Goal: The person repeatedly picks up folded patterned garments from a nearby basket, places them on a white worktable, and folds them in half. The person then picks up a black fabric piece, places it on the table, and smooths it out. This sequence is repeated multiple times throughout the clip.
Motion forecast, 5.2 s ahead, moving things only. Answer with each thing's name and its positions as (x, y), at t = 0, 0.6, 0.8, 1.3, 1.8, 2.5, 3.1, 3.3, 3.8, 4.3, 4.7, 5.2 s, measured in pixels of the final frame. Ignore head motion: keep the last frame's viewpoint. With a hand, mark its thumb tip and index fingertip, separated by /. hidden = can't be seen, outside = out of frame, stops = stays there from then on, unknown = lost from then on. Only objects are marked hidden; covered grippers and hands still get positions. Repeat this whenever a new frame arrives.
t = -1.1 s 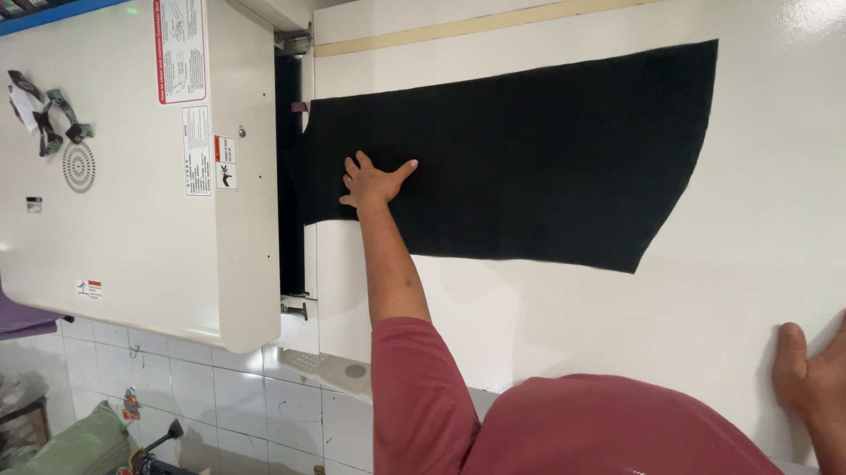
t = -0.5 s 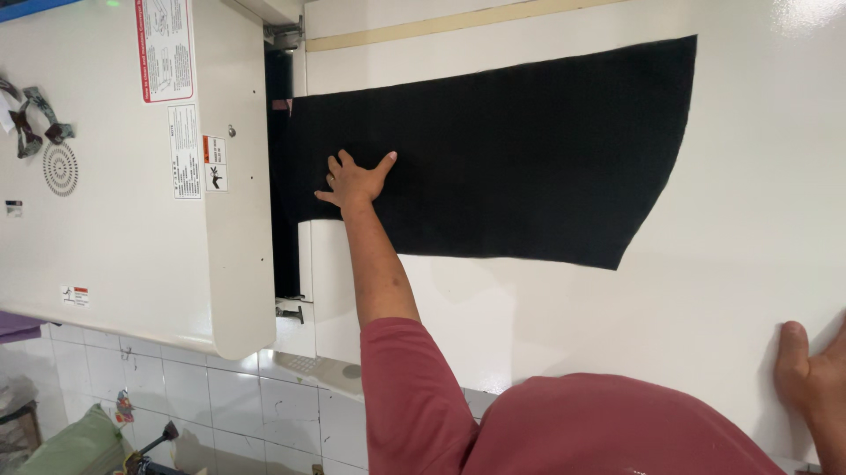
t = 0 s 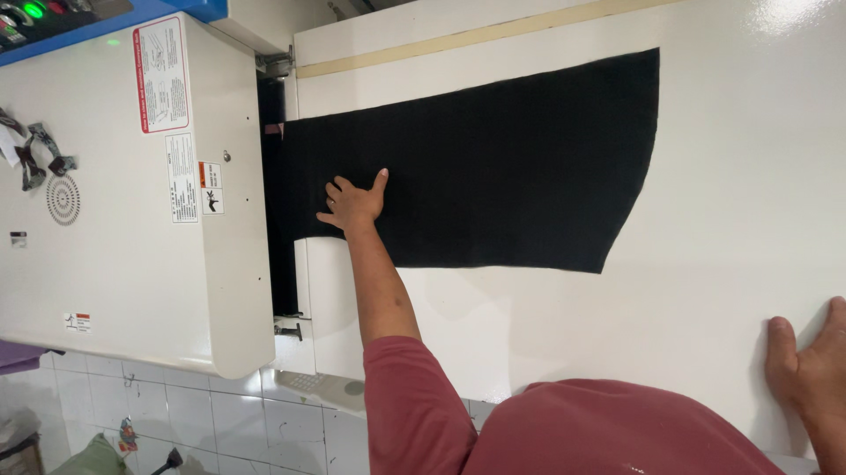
black fabric panel: (465, 175) (443, 179) (441, 183) (559, 187) (649, 316) stops
patterned garment panel with black backing: hidden hidden hidden outside outside (659, 260) (700, 273) (705, 253) (668, 243) (643, 239) (626, 239) (631, 243)
left hand: (386, 173)/(336, 178) (431, 190)/(372, 181) (477, 216)/(417, 196) (549, 285)/(490, 242) (617, 270)/(605, 235) (601, 253)/(611, 251) (679, 406)/(675, 382) (659, 328)/(644, 276) (596, 317)/(565, 262) (704, 307)/(682, 256) (657, 246)/(664, 250) (454, 236)/(458, 227)
right hand: (784, 325)/(839, 318) (790, 312)/(833, 303) (799, 286)/(837, 277) outside outside (636, 316)/(659, 292) (671, 177)/(665, 165) (644, 190)/(651, 164) (786, 270)/(803, 267) (748, 240)/(745, 241) (694, 237)/(680, 246) (800, 220)/(800, 209)

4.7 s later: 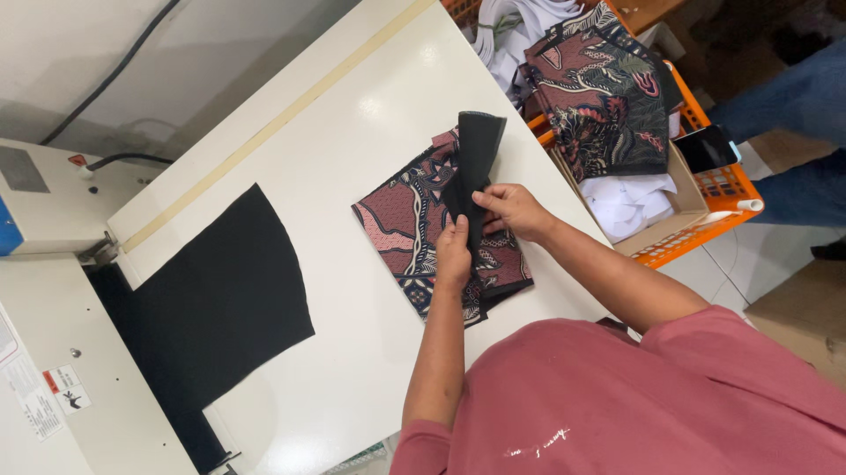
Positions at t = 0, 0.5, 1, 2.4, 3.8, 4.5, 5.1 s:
patterned garment panel with black backing: (443, 224) (446, 226) (417, 228) (404, 223) (400, 234) (394, 224) (384, 232)
left hand: (465, 216)/(476, 215) (315, 302)/(317, 293) (254, 351)/(235, 348) (327, 306)/(294, 313) (290, 287)/(259, 300) (315, 260)/(279, 266) (296, 272)/(261, 289)
right hand: (479, 196)/(479, 207) (538, 144)/(535, 136) (550, 122)/(552, 116) (512, 73)/(522, 68) (438, 181)/(450, 137) (473, 118)/(490, 78) (533, 169)/(549, 136)

